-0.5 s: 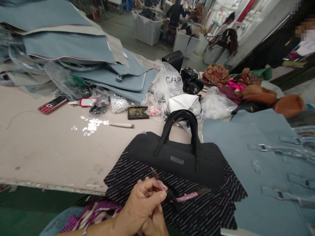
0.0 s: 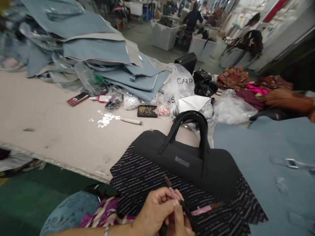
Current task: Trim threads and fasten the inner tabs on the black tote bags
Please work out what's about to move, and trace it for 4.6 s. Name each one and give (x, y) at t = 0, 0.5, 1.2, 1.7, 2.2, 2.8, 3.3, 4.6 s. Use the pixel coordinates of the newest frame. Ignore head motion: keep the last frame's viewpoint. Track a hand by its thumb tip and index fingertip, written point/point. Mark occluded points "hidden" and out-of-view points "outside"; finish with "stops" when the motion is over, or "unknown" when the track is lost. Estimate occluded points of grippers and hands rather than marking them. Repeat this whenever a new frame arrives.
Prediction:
pink thread snips with black wrap: (186, 207) (181, 194) (190, 197) (192, 184) (193, 174) (179, 171) (173, 174) (156, 194)
black tote panel with metal logo plate: (180, 182) (180, 182) (180, 182) (166, 178) (143, 161) (149, 150) (156, 154) (159, 154)
left hand: (181, 203)/(177, 204) (176, 192)/(173, 193) (145, 176)/(143, 173) (134, 159)/(130, 154) (120, 147)/(114, 151) (137, 156)/(135, 149) (142, 154)/(143, 152) (142, 159)/(142, 160)
right hand: (175, 202)/(169, 195) (172, 194)/(165, 202) (179, 191)/(175, 195) (183, 179)/(184, 183) (182, 172)/(184, 177) (167, 166)/(170, 172) (161, 167)/(160, 169) (138, 193)/(140, 199)

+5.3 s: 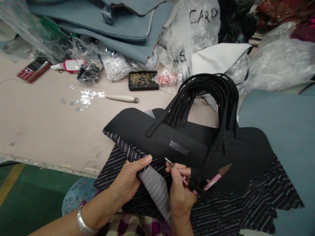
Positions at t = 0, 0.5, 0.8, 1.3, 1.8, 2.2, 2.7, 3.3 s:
pink thread snips with black wrap: (197, 184) (210, 216) (165, 179) (161, 172) (161, 170) (162, 167) (153, 167) (162, 165)
black tote panel with metal logo plate: (173, 167) (155, 158) (145, 153) stops
right hand: (176, 170)/(179, 176) (178, 187)/(180, 193) (142, 165)/(147, 167) (140, 160)/(144, 163) (140, 159)/(143, 161) (142, 158)/(144, 162) (137, 157)/(139, 161) (143, 157)/(145, 162)

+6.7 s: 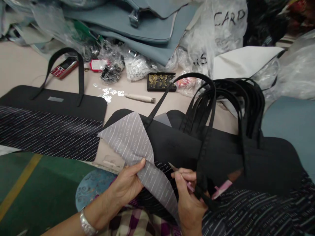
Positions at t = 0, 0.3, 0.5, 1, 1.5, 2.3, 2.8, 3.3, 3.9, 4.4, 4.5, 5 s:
pink thread snips with black wrap: (203, 190) (193, 184) (190, 183) (187, 182) (189, 183) (185, 180) (218, 184) (236, 187) (225, 193) (191, 176) (190, 175) (206, 183)
black tote panel with striped lining: (180, 174) (174, 171) (171, 170) (170, 170) (169, 169) (166, 170) (113, 148) (43, 118) stops
black tote panel with striped lining: hidden hidden hidden hidden hidden hidden (207, 184) (207, 184) (170, 195) (154, 180) (154, 178) (159, 167)
right hand: (178, 174)/(180, 180) (170, 170)/(170, 176) (167, 170)/(168, 175) (166, 168)/(166, 174) (170, 169)/(170, 175) (164, 165)/(164, 171) (196, 175)/(196, 182) (212, 174)/(215, 180) (193, 176)/(196, 184) (169, 167)/(172, 171) (170, 167)/(172, 170) (180, 170)/(182, 176)

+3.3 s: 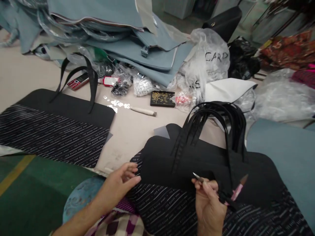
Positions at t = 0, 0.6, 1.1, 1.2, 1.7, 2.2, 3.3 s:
pink thread snips with black wrap: (222, 195) (212, 198) (186, 184) (185, 183) (198, 190) (178, 181) (171, 180)
black tote panel with striped lining: (199, 193) (169, 192) (155, 183) (154, 182) (158, 174) (158, 169) (153, 169)
left hand: (137, 174)/(134, 165) (120, 154)/(116, 151) (109, 181)/(111, 180) (118, 186)/(122, 183) (133, 162)/(140, 162) (138, 163)/(142, 161) (139, 164)/(143, 163)
right hand: (204, 183)/(206, 188) (188, 183)/(190, 190) (167, 175)/(169, 179) (167, 175)/(170, 179) (176, 178)/(178, 184) (161, 171)/(162, 177) (156, 170)/(157, 173)

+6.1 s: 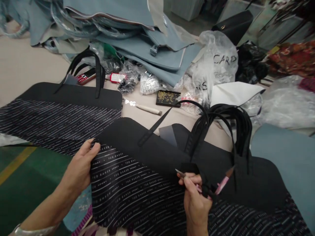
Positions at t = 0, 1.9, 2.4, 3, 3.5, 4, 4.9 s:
pink thread snips with black wrap: (206, 188) (187, 180) (182, 181) (184, 179) (187, 183) (155, 190) (180, 191)
black tote panel with striped lining: (157, 180) hidden (158, 170) (156, 169) (158, 170) (157, 173) (156, 173)
right hand: (185, 177)/(188, 184) (168, 173)/(170, 177) (164, 174)/(166, 178) (166, 172)/(168, 177) (165, 173)/(166, 179) (133, 203)/(140, 209) (162, 178)/(162, 183)

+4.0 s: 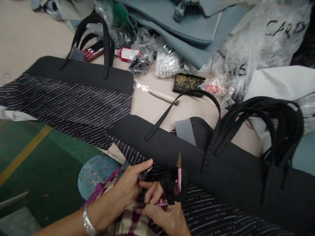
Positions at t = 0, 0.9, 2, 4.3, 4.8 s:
pink thread snips with black wrap: (170, 193) (199, 199) (201, 193) (257, 213) (256, 213)
black tote panel with striped lining: (172, 174) (170, 172) (170, 172) (64, 89) (64, 89)
left hand: (154, 161)/(156, 159) (154, 162)/(158, 164) (152, 161)/(160, 162) (142, 158)/(139, 149) (170, 169)/(159, 173)
right hand: (145, 205)/(151, 211) (176, 179)/(177, 185) (178, 177)/(178, 184) (235, 193)/(235, 202) (230, 197)/(230, 205)

